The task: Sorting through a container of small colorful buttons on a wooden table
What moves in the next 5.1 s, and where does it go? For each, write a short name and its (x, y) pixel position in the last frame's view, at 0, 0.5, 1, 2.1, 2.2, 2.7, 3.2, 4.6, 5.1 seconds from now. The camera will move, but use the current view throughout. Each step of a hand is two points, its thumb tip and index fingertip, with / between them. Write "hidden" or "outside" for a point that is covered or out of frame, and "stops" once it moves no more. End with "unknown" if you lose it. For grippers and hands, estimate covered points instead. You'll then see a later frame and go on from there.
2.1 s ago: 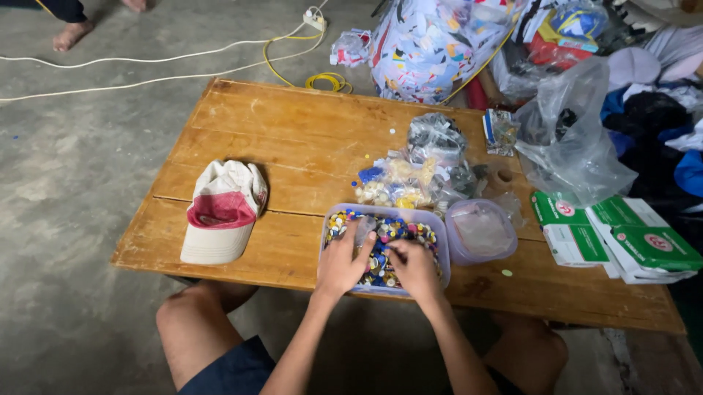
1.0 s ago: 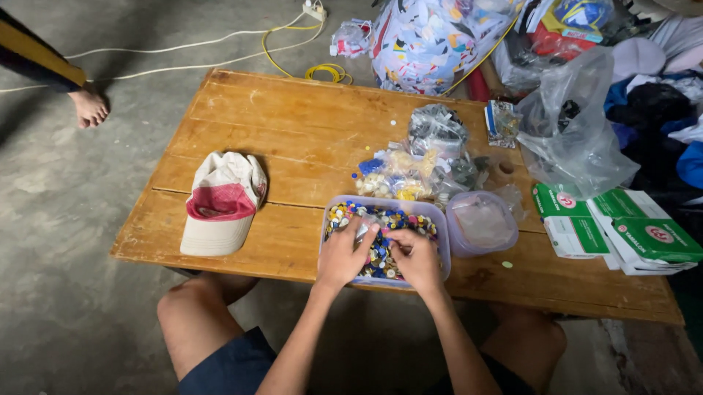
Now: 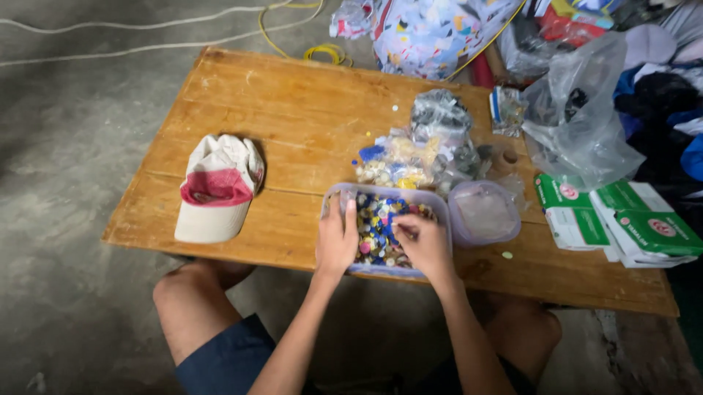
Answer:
small clear plastic bag of yellow buttons: (347, 202) (351, 205) (361, 211) (364, 218) (363, 220) (365, 221) (369, 223) (345, 215) (339, 209)
left hand: (350, 201)/(345, 196) (356, 211)/(346, 198) (362, 227)/(357, 211) (365, 224)/(371, 213) (368, 226)/(373, 213) (369, 227)/(371, 214) (385, 230)/(377, 215) (342, 185)/(366, 210) (321, 193)/(344, 190)
right hand: (393, 227)/(391, 218) (372, 225)/(371, 219) (380, 222)/(373, 219) (381, 226)/(375, 219) (380, 225)/(374, 219) (381, 226)/(376, 220) (400, 220)/(394, 214) (377, 228)/(371, 220) (361, 225)/(362, 213)

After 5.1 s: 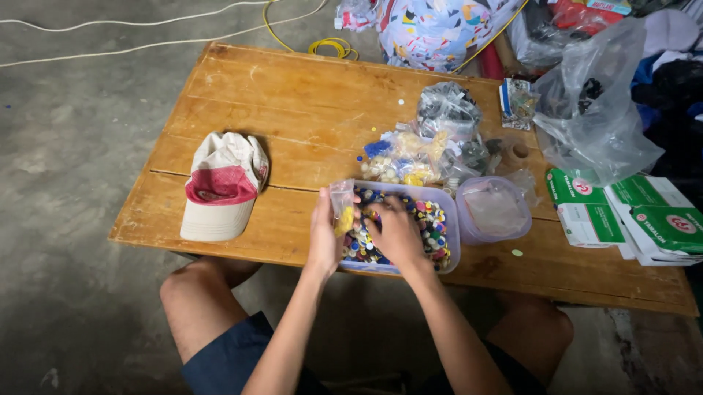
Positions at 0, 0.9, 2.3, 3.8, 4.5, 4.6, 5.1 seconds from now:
small clear plastic bag of yellow buttons: (343, 207) (373, 215) (376, 224) (363, 203) (363, 203) (362, 202) (361, 193)
left hand: (324, 191)/(348, 188) (381, 218)/(375, 205) (392, 224)/(382, 206) (376, 207)/(356, 200) (374, 204)/(363, 210) (368, 200)/(367, 210) (368, 176)/(369, 180)
right hand: (365, 224)/(366, 211) (385, 239)/(391, 223) (367, 250)/(382, 228) (400, 223)/(401, 217) (376, 231)/(381, 214) (378, 233)/(380, 218) (401, 207)/(393, 197)

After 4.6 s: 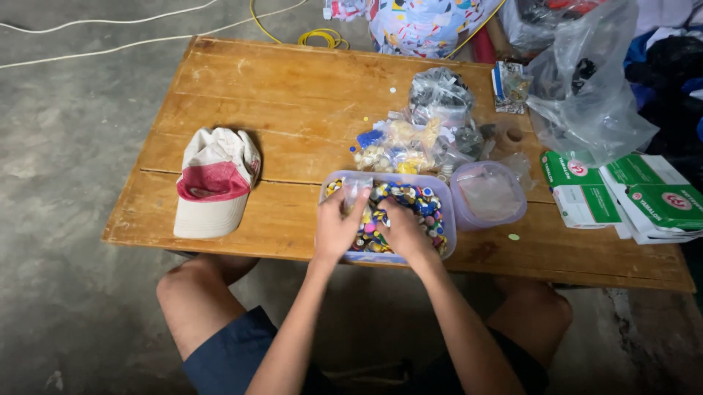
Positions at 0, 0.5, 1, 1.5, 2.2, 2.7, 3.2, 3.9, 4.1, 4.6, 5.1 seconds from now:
small clear plastic bag of yellow buttons: (356, 194) (355, 185) (369, 192) (369, 192) (371, 192) (360, 188) (374, 201) (372, 201) (372, 201) (377, 206) (363, 191)
left hand: (362, 191)/(361, 202) (361, 167)/(363, 172) (380, 187)/(381, 185) (382, 189)/(377, 183) (384, 188)/(375, 178) (361, 179)/(377, 192) (392, 211)/(387, 192) (383, 207)/(383, 192) (385, 207)/(386, 192) (395, 212)/(390, 192) (371, 183)/(380, 192)
right hand: (374, 225)/(376, 210) (396, 197)/(388, 187) (402, 206)/(394, 200) (399, 210)/(393, 207) (399, 207)/(394, 205) (387, 219)/(383, 211) (394, 203)/(390, 194) (393, 206)/(387, 198) (395, 204)/(390, 198) (404, 197)/(397, 189) (399, 212)/(394, 205)

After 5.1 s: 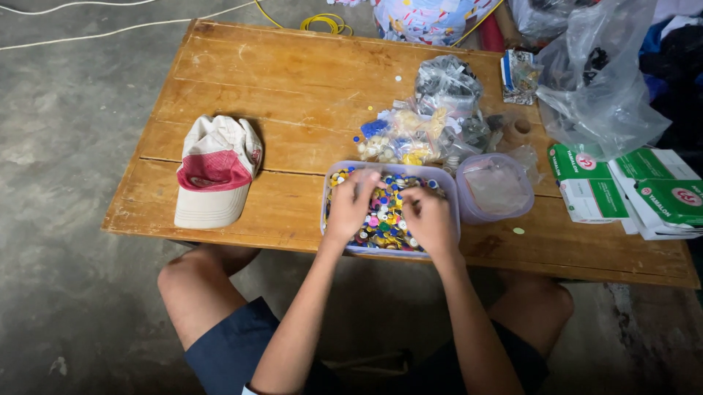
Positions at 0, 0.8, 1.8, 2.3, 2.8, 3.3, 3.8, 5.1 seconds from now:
small clear plastic bag of yellow buttons: (367, 181) (375, 187) (368, 208) (374, 216) (378, 220) (371, 212) (352, 190) (372, 207)
left hand: (376, 174)/(384, 182) (390, 184)/(388, 184) (393, 215)/(380, 193) (394, 221)/(388, 201) (398, 228)/(395, 213) (393, 211)/(389, 202) (364, 187)/(360, 188) (384, 216)/(380, 202)
right hand: (403, 204)/(398, 196) (398, 207)/(396, 196) (405, 207)/(404, 202) (408, 203)/(405, 206) (403, 209)/(396, 222) (410, 207)/(401, 201) (388, 228)/(389, 212) (394, 213)/(387, 199)

